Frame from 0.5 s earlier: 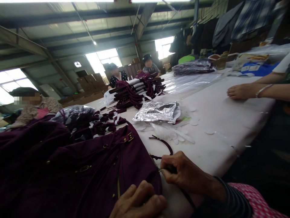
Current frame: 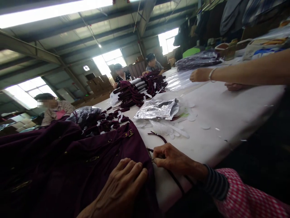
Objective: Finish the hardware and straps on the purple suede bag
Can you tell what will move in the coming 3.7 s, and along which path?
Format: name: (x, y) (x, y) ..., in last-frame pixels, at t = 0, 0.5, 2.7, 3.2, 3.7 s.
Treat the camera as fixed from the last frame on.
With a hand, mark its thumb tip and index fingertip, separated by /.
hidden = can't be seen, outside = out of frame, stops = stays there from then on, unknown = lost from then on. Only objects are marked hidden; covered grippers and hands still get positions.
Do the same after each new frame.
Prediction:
purple suede bag: (111, 163) (105, 171) hidden hidden outside
left hand: (141, 181)/(149, 173) (147, 198)/(153, 198) unknown

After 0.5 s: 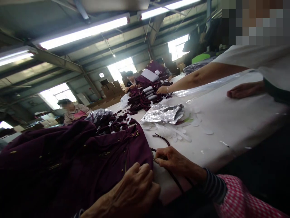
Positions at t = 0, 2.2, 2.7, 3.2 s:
purple suede bag: (116, 160) hidden hidden (11, 176)

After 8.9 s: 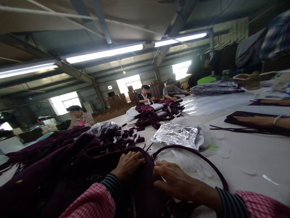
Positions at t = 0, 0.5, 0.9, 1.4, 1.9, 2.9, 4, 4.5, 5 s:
purple suede bag: (127, 188) (128, 175) (128, 176) (129, 176) (128, 177) (126, 173) (133, 179) (130, 197) (133, 207)
left hand: (143, 160)/(142, 158) (146, 148)/(142, 148) (142, 147)/(138, 150) (139, 153)/(140, 150) (133, 153)/(135, 150) (122, 135)/(126, 146) (142, 140)/(141, 140) (145, 161)/(146, 158) (146, 163)/(147, 158)
right hand: (155, 188)/(155, 185) (152, 187)/(150, 180) (153, 187)/(150, 181) (153, 187)/(151, 181) (151, 156)/(147, 151) (130, 138)/(127, 139) (158, 155)/(155, 156) (163, 158)/(160, 164) unknown

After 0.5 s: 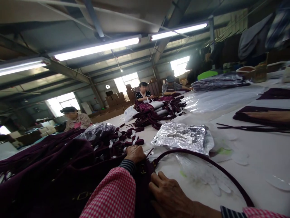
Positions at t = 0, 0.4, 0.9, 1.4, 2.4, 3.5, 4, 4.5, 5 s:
purple suede bag: (125, 188) (125, 190) (126, 190) (124, 193) (121, 187) (130, 193) outside outside outside
left hand: (146, 153)/(141, 152) (141, 152)/(137, 155) (138, 159)/(139, 155) (130, 161)/(133, 157) (116, 139)/(122, 152) (140, 144)/(139, 144) (145, 170)/(146, 166) (146, 173)/(146, 165) outside
right hand: (154, 205)/(151, 195) (155, 205)/(151, 197) (156, 205)/(152, 197) (152, 165)/(147, 158) (126, 144)/(123, 144) (159, 161)/(157, 162) (166, 166)/(163, 173) unknown

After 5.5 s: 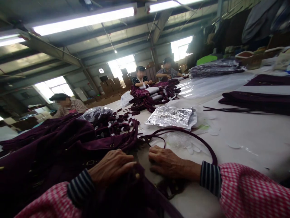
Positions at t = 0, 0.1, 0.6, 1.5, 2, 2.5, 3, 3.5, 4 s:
purple suede bag: (120, 182) (118, 182) (118, 176) (112, 179) (116, 166) (118, 165) (115, 170) (112, 172) (114, 173)
left hand: (135, 167)/(131, 172) (125, 165)/(125, 171) (138, 177)/(137, 182) (128, 174)/(131, 181) (129, 174)/(136, 167) (138, 178)/(139, 170) (135, 169)/(138, 170) (136, 170)/(138, 173) (135, 173)/(140, 169)
right hand: (152, 168)/(153, 165) (152, 169)/(154, 166) (138, 152)/(137, 151) (145, 167)/(142, 166) (142, 171)/(142, 168) (194, 140)/(197, 144) (215, 152)/(226, 161) (169, 161)/(170, 163) (145, 159)/(144, 159)

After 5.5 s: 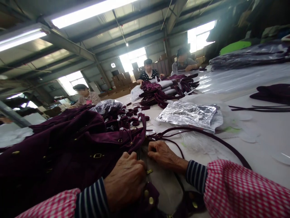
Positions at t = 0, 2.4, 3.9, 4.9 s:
purple suede bag: (122, 176) hidden (122, 167) (115, 179)
right hand: (151, 155)/(153, 156) (228, 128)/(235, 131) (147, 160)/(147, 158) (157, 169)/(162, 172)

